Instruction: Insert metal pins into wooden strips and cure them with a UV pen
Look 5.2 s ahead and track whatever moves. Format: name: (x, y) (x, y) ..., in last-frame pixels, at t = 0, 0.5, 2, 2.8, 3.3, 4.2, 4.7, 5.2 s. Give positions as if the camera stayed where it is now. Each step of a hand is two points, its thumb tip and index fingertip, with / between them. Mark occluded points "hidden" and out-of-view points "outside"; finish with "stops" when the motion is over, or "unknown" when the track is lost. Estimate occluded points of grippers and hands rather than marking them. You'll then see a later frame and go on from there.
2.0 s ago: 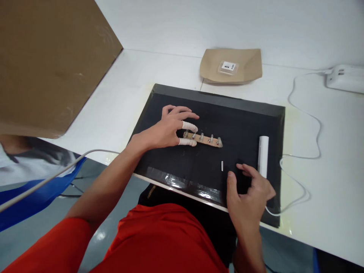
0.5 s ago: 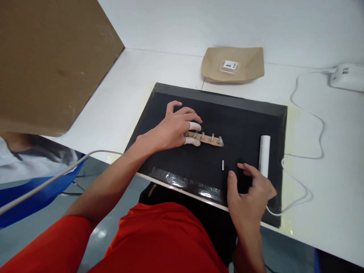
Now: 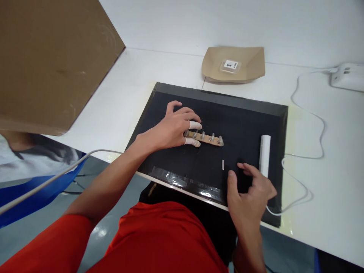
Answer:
small silver metal pin: (223, 165) (223, 165) (223, 165) (223, 165) (221, 161) (202, 159) hidden hidden
left hand: (197, 141)/(199, 131) (197, 140)/(195, 133) (181, 146)/(171, 124) (181, 149)/(171, 124) (181, 155)/(174, 128) (198, 146)/(199, 128) (202, 150)/(205, 127) (185, 152)/(188, 116)
right hand: (232, 170)/(240, 164) (232, 171)/(240, 163) (227, 170)/(231, 163) (226, 164)/(232, 165) (227, 163)/(223, 166) (207, 161)/(202, 161) (187, 195)/(182, 193) (183, 206)/(185, 215)

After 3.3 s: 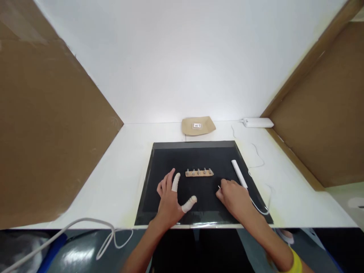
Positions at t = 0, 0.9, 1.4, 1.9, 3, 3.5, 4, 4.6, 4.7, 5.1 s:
small silver metal pin: (219, 187) (207, 189) hidden hidden (219, 175) (224, 157) (213, 195) (213, 191) (217, 191) (220, 180)
clear plastic cap: (193, 171) (193, 171) (193, 171) (195, 174) (195, 170) (204, 178) (205, 180) (208, 178) (210, 175) (205, 166)
left hand: (190, 194)/(179, 173) (200, 181)/(196, 167) (203, 183)/(199, 166) (192, 190)/(188, 161) (193, 190)/(185, 172) (197, 191)/(190, 173) (206, 155)/(210, 162) (212, 151)/(208, 155) (207, 152)/(204, 152) (188, 169)/(185, 160)
right hand: (223, 187)/(222, 191) (210, 190)/(207, 191) (208, 227)/(203, 228) (210, 234)/(214, 247) (218, 176)/(219, 182) (222, 158)/(226, 163) (213, 194)/(209, 205) (212, 190)/(210, 200) (215, 189)/(213, 199) (219, 180)/(219, 187)

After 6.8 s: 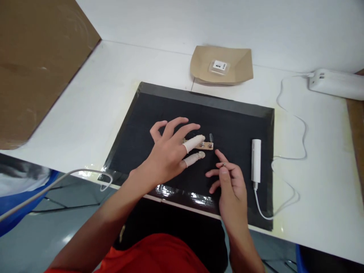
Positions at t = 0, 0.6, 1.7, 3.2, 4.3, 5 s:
left hand: (199, 149)/(200, 140) (202, 136)/(203, 134) (210, 139)/(208, 133) (154, 159)/(152, 146) (169, 173)/(169, 159) (174, 172)/(177, 160)
right hand: (223, 164)/(216, 167) (222, 167)/(213, 169) (221, 170)/(212, 172) (212, 161)/(218, 156) (203, 157)/(221, 140) (194, 171)/(212, 152)

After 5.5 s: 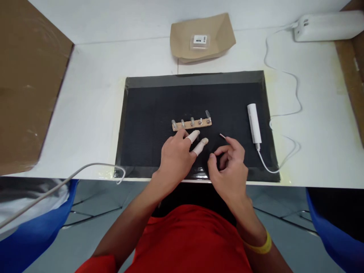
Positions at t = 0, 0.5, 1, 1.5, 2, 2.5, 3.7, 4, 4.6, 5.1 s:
left hand: (201, 141)/(197, 133) (198, 142)/(194, 134) (197, 148)/(193, 138) (197, 145)/(191, 137) (197, 144)/(190, 139) (196, 144)/(192, 142) (197, 145)/(194, 144) (198, 137)/(196, 136) (203, 116)/(198, 113) (202, 116)/(196, 113)
right hand: (213, 155)/(223, 138) (211, 159)/(219, 143) (211, 159)/(217, 145) (211, 159)/(216, 145) (211, 160)/(216, 146) (211, 160)/(215, 146) (210, 159)/(214, 146) (211, 159)/(214, 147) (210, 160)/(212, 147) (210, 160)/(211, 148)

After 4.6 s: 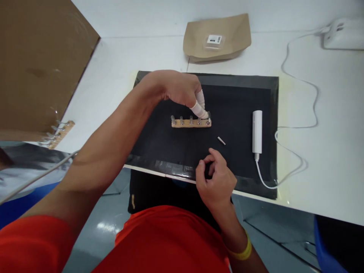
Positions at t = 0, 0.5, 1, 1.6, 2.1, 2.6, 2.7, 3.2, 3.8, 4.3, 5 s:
left hand: (202, 115)/(199, 112) (203, 115)/(197, 112) (205, 117)/(197, 115) (207, 113)/(194, 119) (207, 111)/(193, 116) (204, 109)/(200, 115) (203, 110)/(200, 115) (206, 109)/(202, 115) (209, 129)/(203, 116) (210, 127)/(201, 121) (209, 128)/(200, 123)

